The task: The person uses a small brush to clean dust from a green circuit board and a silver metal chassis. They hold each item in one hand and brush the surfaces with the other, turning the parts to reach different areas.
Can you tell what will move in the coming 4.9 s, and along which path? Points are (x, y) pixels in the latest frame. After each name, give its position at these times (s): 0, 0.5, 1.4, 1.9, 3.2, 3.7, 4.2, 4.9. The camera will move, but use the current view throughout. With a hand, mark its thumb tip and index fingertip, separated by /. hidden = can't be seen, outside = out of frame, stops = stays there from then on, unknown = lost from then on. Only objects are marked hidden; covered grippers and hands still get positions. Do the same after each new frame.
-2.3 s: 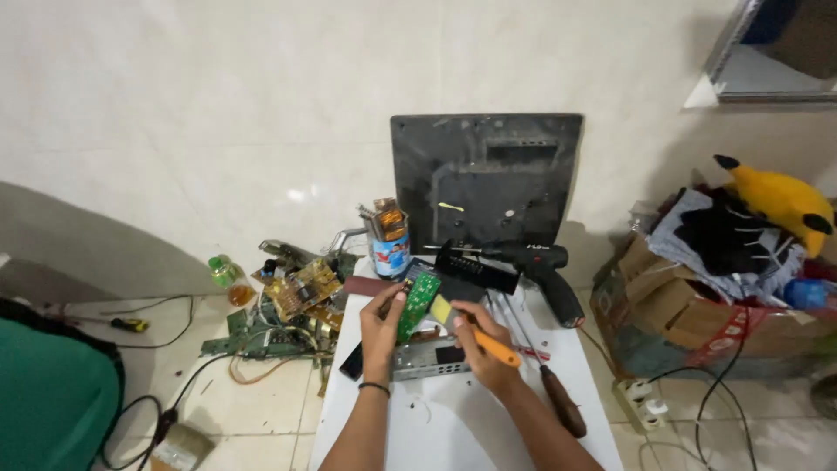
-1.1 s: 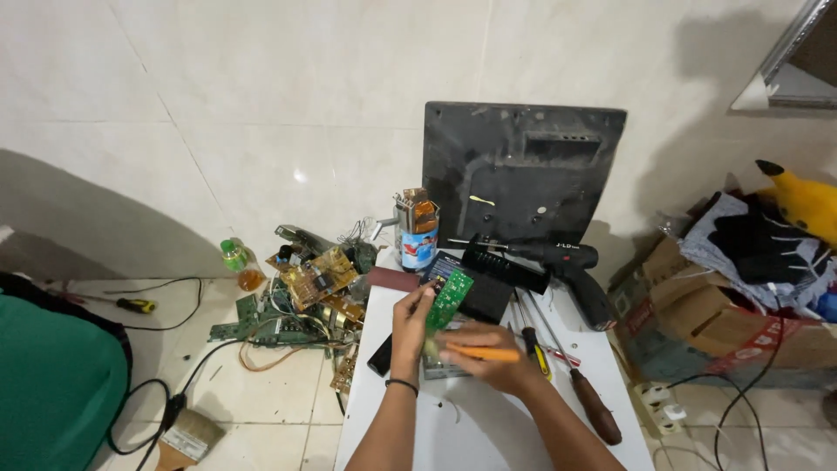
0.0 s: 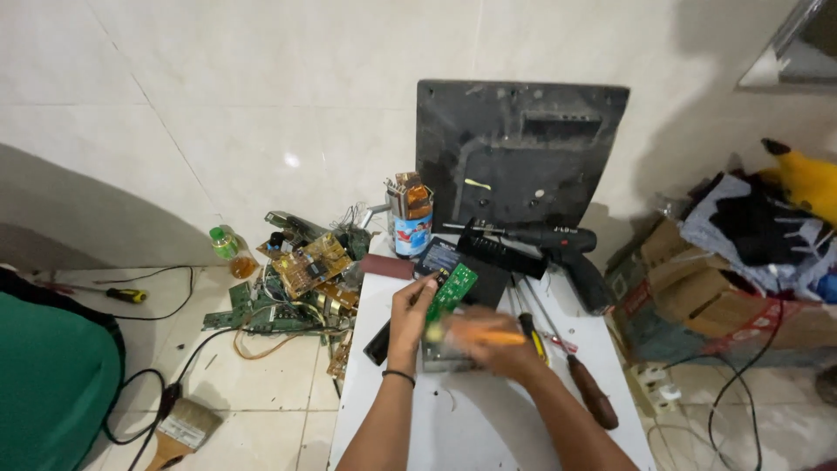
green circuit board: (450, 293) (450, 296) (448, 296) (442, 294) (448, 292) (459, 286) (458, 286) (486, 292)
small orange-handled brush: (476, 335) (508, 311) (505, 316) (513, 310) (506, 313) (509, 313) (530, 305) (518, 290)
left hand: (433, 280)/(440, 271) (433, 280)/(440, 270) (424, 274)/(443, 268) (419, 276)/(437, 271) (428, 280)/(438, 266) (443, 292)/(451, 265) (446, 293)/(447, 269) (480, 310)/(476, 276)
right hand: (456, 332)/(449, 317) (482, 305)/(481, 284) (493, 296)/(493, 273) (476, 305)/(473, 287) (480, 300)/(474, 288) (485, 298)/(479, 296) (516, 281)/(495, 303) (487, 286)/(495, 312)

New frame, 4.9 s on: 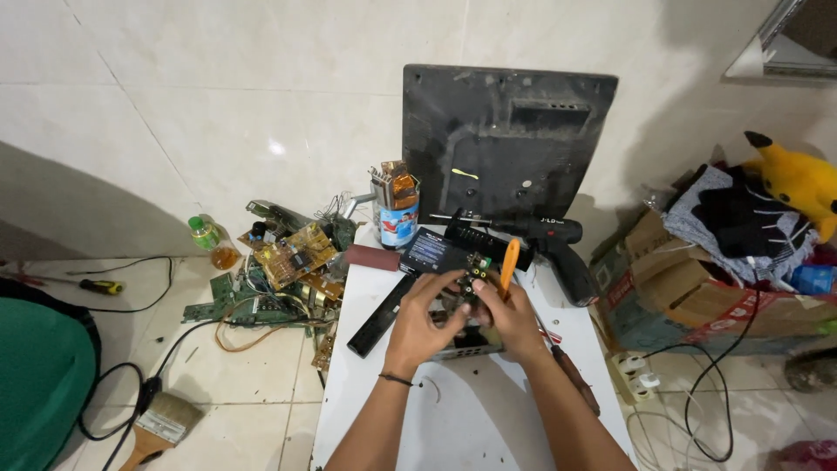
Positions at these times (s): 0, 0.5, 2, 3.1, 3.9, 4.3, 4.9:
green circuit board: (472, 284) (457, 288) (437, 282) (438, 288) (433, 278) (435, 281) (426, 277)
small orange-handled brush: (505, 281) (498, 289) (492, 309) (505, 302) (505, 300) (511, 296) (491, 304)
left hand: (466, 303)/(462, 268) (456, 297)/(437, 260) (446, 282)/(436, 270) (442, 280)/(432, 270) (437, 277)/(425, 266) (433, 276)/(421, 268) (423, 271)/(410, 263)
right hand: (474, 277)/(481, 304) (472, 287)/(463, 293) (472, 292)/(462, 289) (481, 289)/(469, 292) (486, 285)/(470, 296) (489, 280)/(477, 284) (479, 285)/(471, 283)

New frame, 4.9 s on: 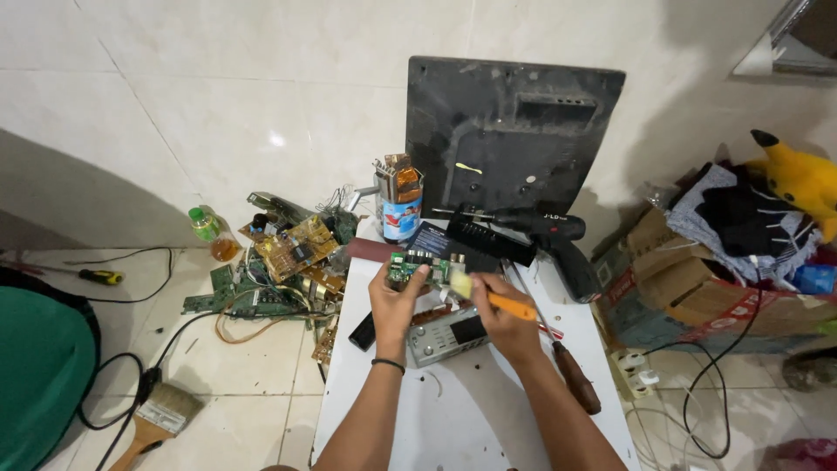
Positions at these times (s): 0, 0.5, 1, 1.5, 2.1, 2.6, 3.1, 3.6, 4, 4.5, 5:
small orange-handled brush: (493, 298) (501, 303) (510, 298) (494, 301) (507, 297) (500, 298) (517, 293) (530, 282) (505, 292) (518, 292) (519, 292)
left hand: (425, 265)/(411, 257) (425, 265)/(414, 258) (424, 264)/(412, 255) (429, 266)/(417, 258) (426, 265)/(414, 257) (440, 271)/(428, 261) (435, 267)/(425, 260) (421, 269)/(411, 258) (422, 271)/(414, 259) (371, 259)/(384, 249) (355, 264)/(367, 258)
right hand: (481, 280)/(473, 278) (478, 279)/(468, 275) (486, 285)/(473, 286) (472, 292)/(461, 300) (480, 285)/(469, 288) (471, 286)/(460, 282) (493, 275)/(474, 277) (522, 265)/(510, 249) (468, 283)/(484, 266) (479, 276)/(494, 275) (479, 276)/(493, 274)

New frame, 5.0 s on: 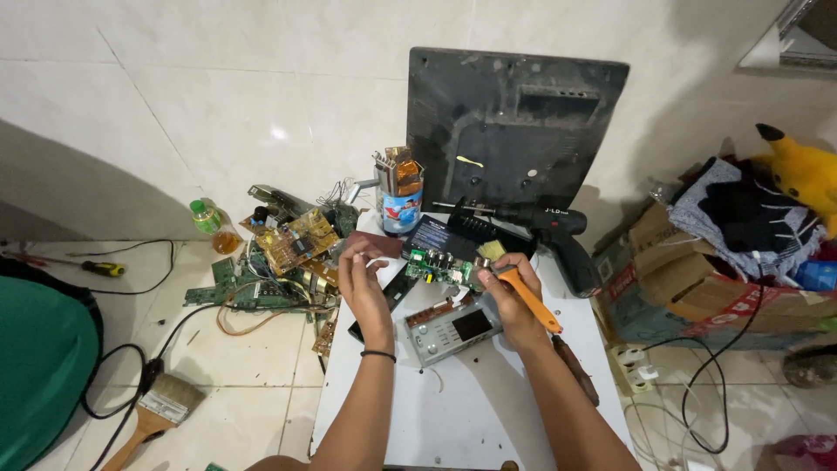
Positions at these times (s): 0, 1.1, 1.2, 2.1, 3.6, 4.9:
small orange-handled brush: (519, 287) (517, 287) (516, 287) (519, 287) (553, 286) (508, 304)
left hand: (356, 256)/(367, 250) (352, 256)/(369, 246) (353, 256)/(370, 247) (352, 258)/(370, 248) (425, 267)/(423, 253) (439, 274)/(436, 260)
right hand: (480, 270)/(494, 267) (477, 269)/(493, 267) (477, 270)/(492, 268) (481, 271)/(495, 269) (543, 256)/(533, 265) (484, 278)/(473, 289)

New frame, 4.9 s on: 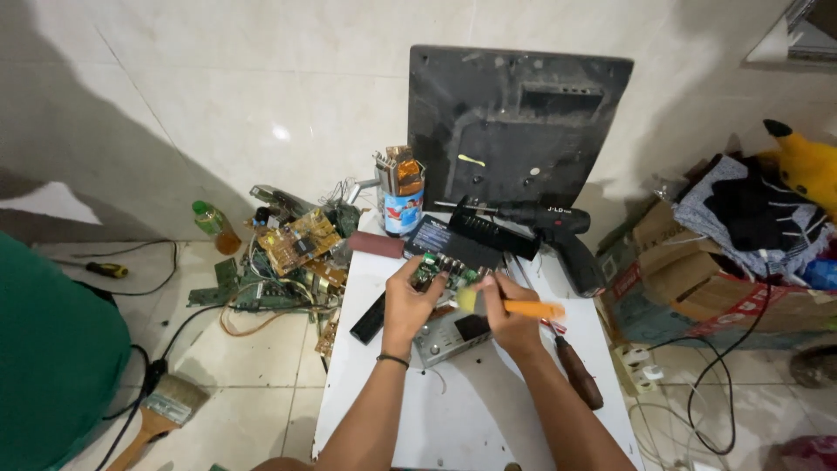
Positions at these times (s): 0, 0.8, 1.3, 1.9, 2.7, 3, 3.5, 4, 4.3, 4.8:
small orange-handled brush: (510, 305) (504, 303) (527, 287) (522, 274) (512, 271) (510, 273) (516, 271) (511, 271) (525, 270) (511, 273)
left hand: (440, 275)/(437, 260) (439, 272)/(431, 255) (448, 278)/(434, 260) (439, 278)/(432, 260) (445, 288)/(452, 259) stops
right hand: (485, 279)/(474, 290) (485, 279)/(476, 285) (508, 264)/(500, 262) (496, 267)/(497, 259) (483, 274)/(471, 268) (484, 275)/(471, 276) (485, 274)/(472, 269) (490, 270)/(476, 269) (498, 269)/(484, 267) (487, 271)/(477, 268)

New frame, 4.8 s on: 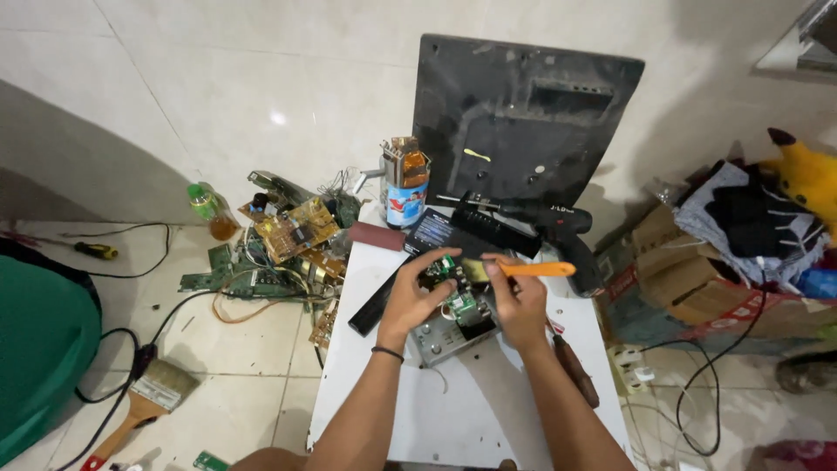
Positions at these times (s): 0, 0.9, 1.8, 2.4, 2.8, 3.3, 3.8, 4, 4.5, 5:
green circuit board: (452, 285) (452, 283) (448, 277) (445, 276) (439, 267) (442, 268) (462, 258) (461, 260) (448, 257) (456, 269)
small orange-handled brush: (518, 270) (524, 267) (522, 278) (530, 284) (544, 279) (506, 281) (506, 285) (496, 291) (493, 293) (523, 280)
left hand: (454, 281)/(460, 250) (441, 275)/(456, 253) (432, 273)/(444, 250) (432, 270)/(441, 250) (414, 265)/(418, 242) (420, 261)/(424, 238) (455, 259)/(431, 245) (460, 266)/(440, 242) (447, 278)/(436, 239) (441, 282)/(457, 250)
right hand: (494, 267)/(483, 263) (502, 266)/(489, 283) (488, 277)/(482, 266) (491, 275)/(479, 285) (523, 256)/(507, 254) (466, 288)/(469, 272) (482, 276)/(487, 298) (466, 285)/(472, 282) (456, 303)/(458, 264) (477, 276)/(487, 255)

